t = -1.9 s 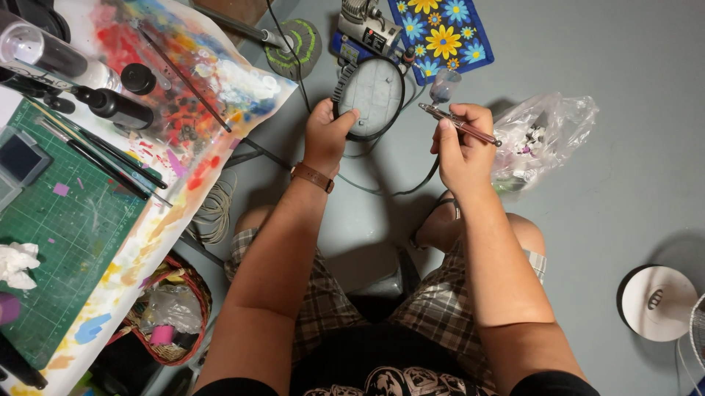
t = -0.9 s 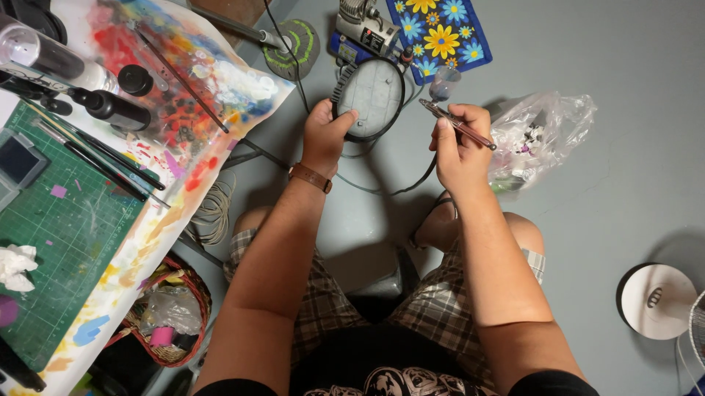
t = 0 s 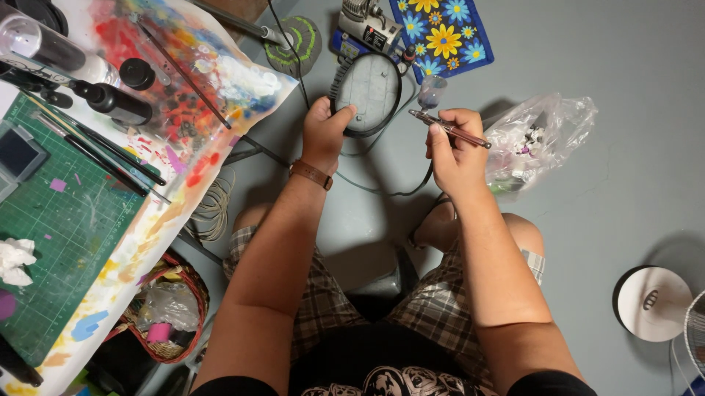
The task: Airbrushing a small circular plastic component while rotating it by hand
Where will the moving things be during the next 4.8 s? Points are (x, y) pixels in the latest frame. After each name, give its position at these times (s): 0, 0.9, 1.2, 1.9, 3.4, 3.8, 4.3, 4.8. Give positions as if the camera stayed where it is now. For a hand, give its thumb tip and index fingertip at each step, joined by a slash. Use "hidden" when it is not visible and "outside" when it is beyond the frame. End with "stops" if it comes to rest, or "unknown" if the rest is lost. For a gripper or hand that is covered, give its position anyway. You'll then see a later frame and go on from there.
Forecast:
round gray plastic base with black rim: (367, 95) (366, 95) (367, 95) (370, 96) (373, 89) (381, 91) (389, 100) (382, 99)
red-handled airbrush with paint cup: (447, 126) (436, 134) (435, 134) (451, 126) (454, 126) (484, 124) (500, 126) (492, 122)
left hand: (355, 105)/(349, 101) (354, 105)/(348, 102) (353, 106)/(348, 103) (357, 105)/(352, 102) (362, 107)/(353, 94) (365, 113)/(356, 96) (366, 120)/(360, 103) (359, 117)/(355, 101)
right hand: (438, 127)/(444, 117) (425, 133)/(430, 124) (424, 134)/(429, 124) (441, 125)/(447, 116) (444, 127)/(452, 119) (474, 121)/(492, 113) (490, 121)/(503, 106) (480, 116)/(490, 99)

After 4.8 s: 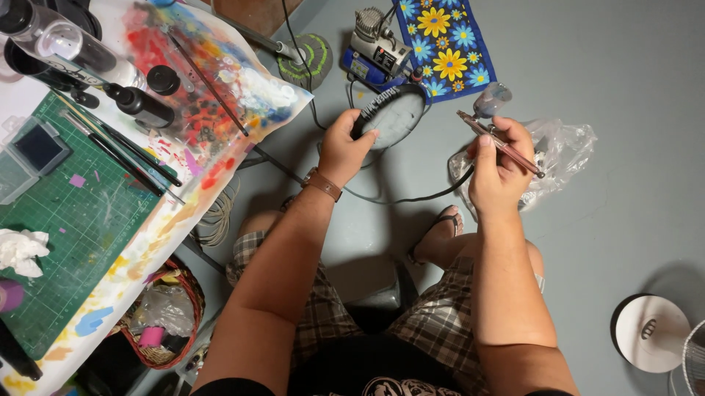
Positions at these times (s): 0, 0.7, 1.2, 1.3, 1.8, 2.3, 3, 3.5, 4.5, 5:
round gray plastic base with black rim: (392, 116) (391, 125) (394, 131) (396, 134) (401, 151) (401, 152) stops
red-handled airbrush with paint cup: (498, 142) (487, 140) (479, 143) (467, 146) (441, 146) (441, 144) (444, 143) (455, 141) (450, 141) (439, 144)
left hand: (369, 131)/(366, 117) (367, 124)/(367, 117) (373, 130)/(371, 122) (378, 133)/(376, 124) (385, 148)/(381, 143) (388, 147)/(384, 144) (386, 147)/(379, 144) (384, 148)/(383, 147) (389, 149)/(380, 144) (390, 151)/(389, 150)
right hand: (487, 136)/(497, 121) (475, 138)/(484, 123) (466, 141)/(474, 125) (455, 142)/(462, 126) (432, 143)/(435, 131) (432, 143)/(438, 135) (435, 140)/(441, 133) (446, 138)/(451, 130) (441, 138)/(447, 129) (429, 141)/(435, 133)

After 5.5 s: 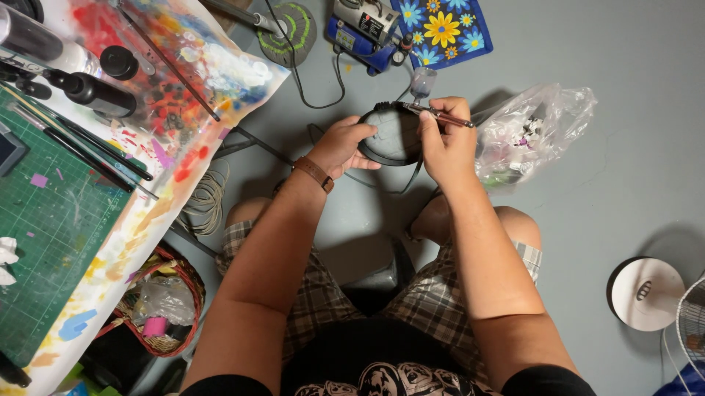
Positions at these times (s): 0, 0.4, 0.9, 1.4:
red-handled airbrush with paint cup: (437, 113) (446, 111) (455, 108) (462, 107)
left hand: (375, 128)/(374, 127) (374, 130)/(373, 127) (375, 126)/(363, 121) (371, 123)/(361, 112)
right hand: (428, 112)/(432, 103) (435, 110)/(441, 100) (445, 107)/(451, 99) (451, 106)/(454, 94)

